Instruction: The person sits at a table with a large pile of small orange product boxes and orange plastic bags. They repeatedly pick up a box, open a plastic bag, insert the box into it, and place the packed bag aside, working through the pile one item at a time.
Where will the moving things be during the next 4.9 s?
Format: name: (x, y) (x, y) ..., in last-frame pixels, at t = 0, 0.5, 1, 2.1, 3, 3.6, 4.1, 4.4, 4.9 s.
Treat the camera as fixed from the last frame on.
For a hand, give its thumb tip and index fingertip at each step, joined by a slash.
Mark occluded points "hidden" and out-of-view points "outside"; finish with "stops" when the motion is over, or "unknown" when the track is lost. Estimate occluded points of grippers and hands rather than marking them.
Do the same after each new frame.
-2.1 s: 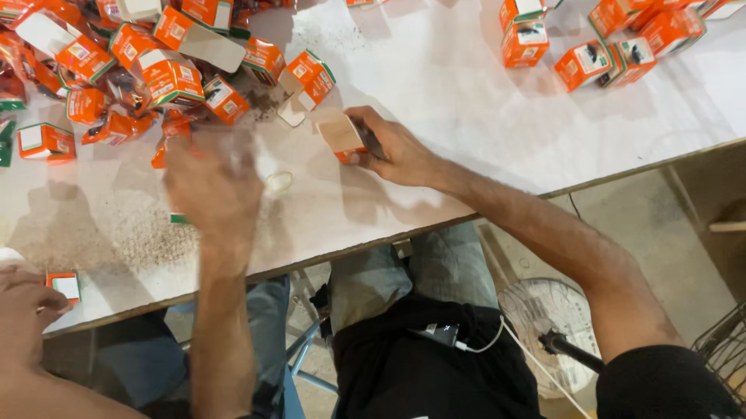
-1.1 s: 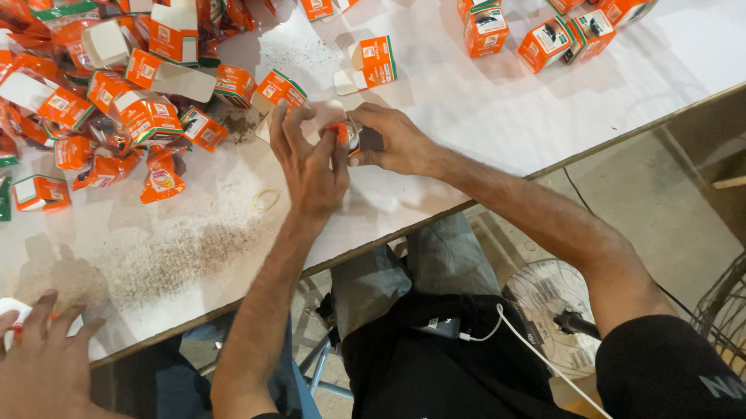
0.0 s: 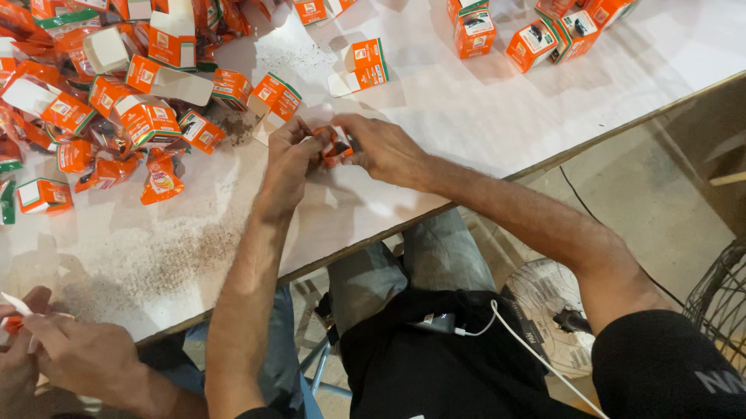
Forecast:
small orange box: (336, 148) (343, 141) (347, 149) (471, 52) (471, 52) (471, 52) (471, 52) hidden hidden
small orange box: (365, 65) (365, 65) (365, 65) (337, 73) (347, 115) (330, 120) (337, 120) (339, 116) (378, 55)
left hand: (325, 132)/(322, 135) (337, 153)/(332, 136) (335, 160)/(337, 156) outside (337, 117)/(335, 106) (319, 114)/(328, 111) (323, 115)/(326, 99) (330, 123)/(329, 111) (332, 106)/(329, 80)
right hand: (351, 159)/(337, 122) (342, 164)/(353, 124) (346, 162)/(337, 135) (341, 100)/(348, 44) (341, 144)/(333, 109) (352, 138)/(333, 110) (354, 135)/(344, 102) (345, 133)/(345, 97) (382, 90)/(378, 51)

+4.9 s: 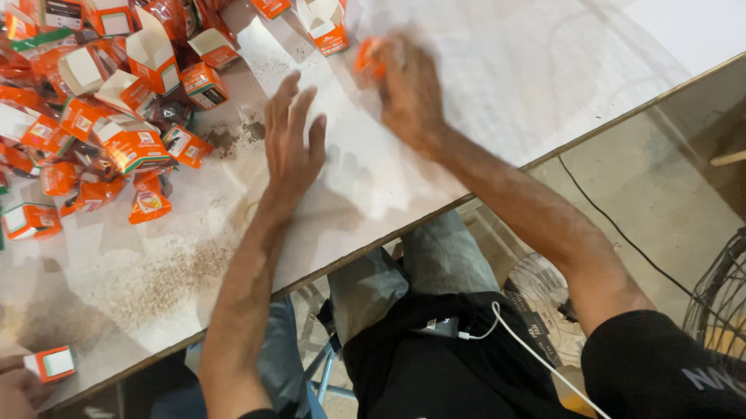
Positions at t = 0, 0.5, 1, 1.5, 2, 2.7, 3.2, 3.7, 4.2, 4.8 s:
small orange box: (325, 29) (374, 64) (356, 71) (353, 88) (354, 116) (332, 120) (332, 123) (336, 122) (333, 122) hidden
small orange box: (213, 48) (213, 48) (213, 48) (213, 48) (213, 48) (213, 48) (213, 48) (213, 48) (213, 48) (334, 109)
orange plastic bag: hidden hidden hidden (303, 99) (329, 111) (325, 116) (329, 122) hidden hidden hidden
left hand: (327, 114)/(322, 88) (314, 24)/(316, 27) (270, 29)/outside (301, 127)/(304, 94) (335, 134)/(329, 108) (322, 112)/(310, 107) (311, 109)/(319, 113) (331, 135)/(332, 114) (333, 145)/(335, 127) (273, 102)/(281, 72)
right hand: (377, 94)/(370, 55) (363, 84)/(369, 40) (344, 95)/(353, 51) (351, 111)/(349, 66) (345, 146)/(336, 102) (345, 145)/(332, 97) (347, 143)/(337, 113) (342, 141)/(348, 102) (347, 141)/(338, 121) (334, 135)/(326, 86)

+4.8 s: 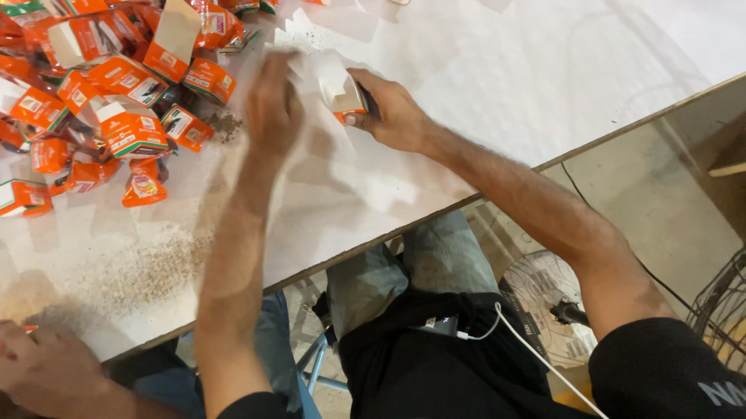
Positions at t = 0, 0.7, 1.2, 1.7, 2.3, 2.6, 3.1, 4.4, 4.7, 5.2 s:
small orange box: (346, 98) (347, 104) (356, 106) (339, 108) (342, 111) (347, 108) (347, 110) outside outside hidden
small orange box: hidden hidden (209, 111) (209, 111) (209, 111) (209, 111) (209, 111) (338, 97) (360, 112) (361, 115)
orange plastic bag: hidden (294, 102) (343, 103) (333, 100) hidden hidden hidden hidden hidden hidden
orange plastic bag: hidden hidden hidden hidden hidden hidden hidden (241, 95) (330, 107) (346, 109)
left hand: (284, 86)/(294, 55) (315, 107)/(295, 100) (352, 119)/(340, 106) (337, 99)/(331, 98) (337, 98)/(323, 96) (342, 125)/(340, 103) (345, 126)/(346, 114) (257, 110)/(240, 89) (325, 128)/(311, 108) (343, 106)/(339, 103)
right hand: (346, 125)/(340, 74) (351, 133)/(347, 89) (352, 135)/(342, 93) (352, 127)/(347, 74) (356, 129)/(346, 96) (348, 127)/(360, 85) (351, 129)/(348, 105) (348, 119)/(342, 61) (349, 136)/(341, 98) (344, 139)/(339, 101)

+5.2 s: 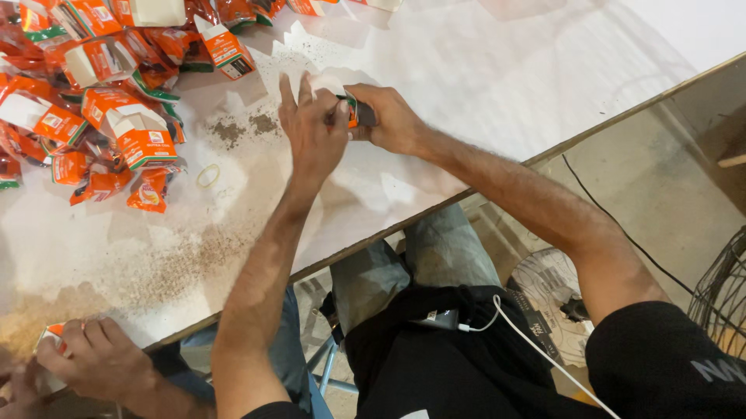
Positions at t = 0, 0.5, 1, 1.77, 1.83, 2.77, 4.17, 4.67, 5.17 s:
small orange box: (356, 113) (333, 114) (338, 115) (343, 112) (345, 103) hidden hidden hidden hidden
small orange box: hidden hidden hidden hidden hidden (353, 53) (348, 108) (336, 105) (334, 111)
orange plastic bag: (345, 111) (328, 104) hidden hidden hidden hidden hidden hidden hidden
left hand: (342, 108)/(338, 105) (329, 102)/(322, 99) (328, 102)/(325, 94) (339, 135)/(339, 115) (337, 132)/(336, 108) unknown
right hand: (343, 139)/(337, 103) (350, 133)/(338, 99) (348, 131)/(349, 100) (351, 127)/(345, 106) (355, 115)/(349, 94) (357, 80)/(363, 20) (346, 138)/(335, 89) (345, 135)/(336, 79) (352, 132)/(338, 106)

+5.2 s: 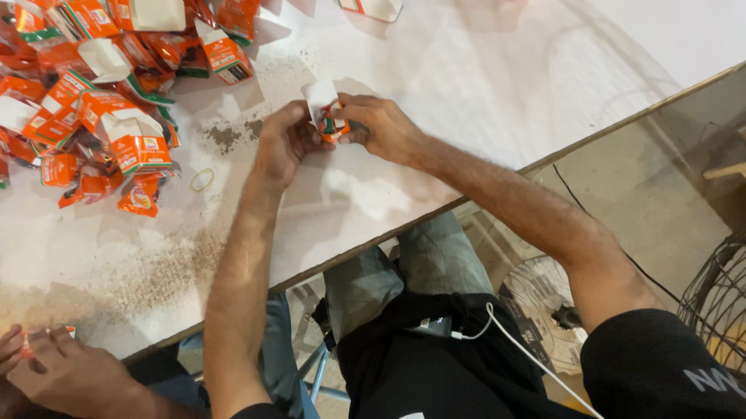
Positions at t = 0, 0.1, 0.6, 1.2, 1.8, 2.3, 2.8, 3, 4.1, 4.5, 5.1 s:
small orange box: (330, 120) (330, 122) (338, 119) (355, 89) outside outside outside outside hidden hidden hidden
small orange box: (369, 8) (369, 8) (369, 8) (369, 8) (408, 18) (349, 55) (355, 107) (354, 104) (329, 118) stops
orange plastic bag: hidden hidden hidden hidden hidden (322, 7) (325, 96) (336, 102) (324, 112) hidden hidden
left hand: (310, 115)/(323, 112) (322, 115)/(325, 111) (331, 129)/(327, 114) (335, 118)/(337, 96) (384, 42)/outside (313, 20)/outside (324, 107)/(312, 92) (346, 127)/(327, 98) (298, 101)/(289, 83) (313, 103)/(314, 102) (327, 119)/(323, 106)
right hand: (347, 141)/(334, 116) (345, 142)/(335, 113) (337, 140)/(341, 99) (367, 106)/(359, 84) (390, 34)/(405, 16) (355, 82)/(358, 33) (351, 124)/(334, 84) (354, 122)/(336, 86) (347, 128)/(325, 97) (349, 132)/(327, 104) (345, 126)/(343, 93)

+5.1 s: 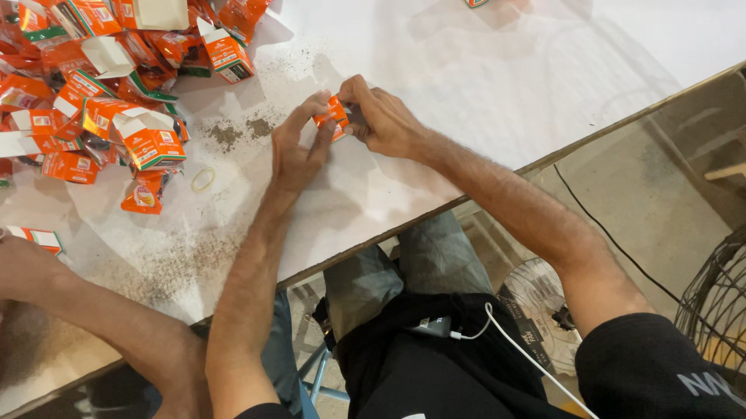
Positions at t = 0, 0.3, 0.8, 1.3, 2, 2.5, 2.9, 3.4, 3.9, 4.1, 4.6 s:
small orange box: (335, 118) (338, 119) (337, 122) outside stops
small orange box: (228, 56) (228, 56) (228, 56) (252, 33) (333, 97) (344, 111) (330, 115) (328, 116) (333, 112) stops
orange plastic bag: hidden hidden hidden hidden (286, 50) (324, 107) (323, 107) hidden hidden hidden hidden
left hand: (330, 121)/(326, 108) (333, 132)/(333, 121) (340, 132)/(335, 126) (251, 40)/(226, 34) (293, 45)/(280, 29) (331, 118)/(324, 106) (322, 102)/(302, 80) (313, 100)/(314, 103) (331, 124)/(328, 105) (331, 118)/(327, 110) (339, 133)/(334, 120)
right hand: (347, 128)/(345, 95) (352, 131)/(336, 115) (356, 131)/(339, 113) (345, 92)/(350, 46) (343, 115)/(338, 77) (339, 134)/(332, 96) (337, 130)/(332, 86) (345, 131)/(327, 103) (343, 127)/(347, 95) (348, 126)/(341, 95) (350, 130)/(339, 121)

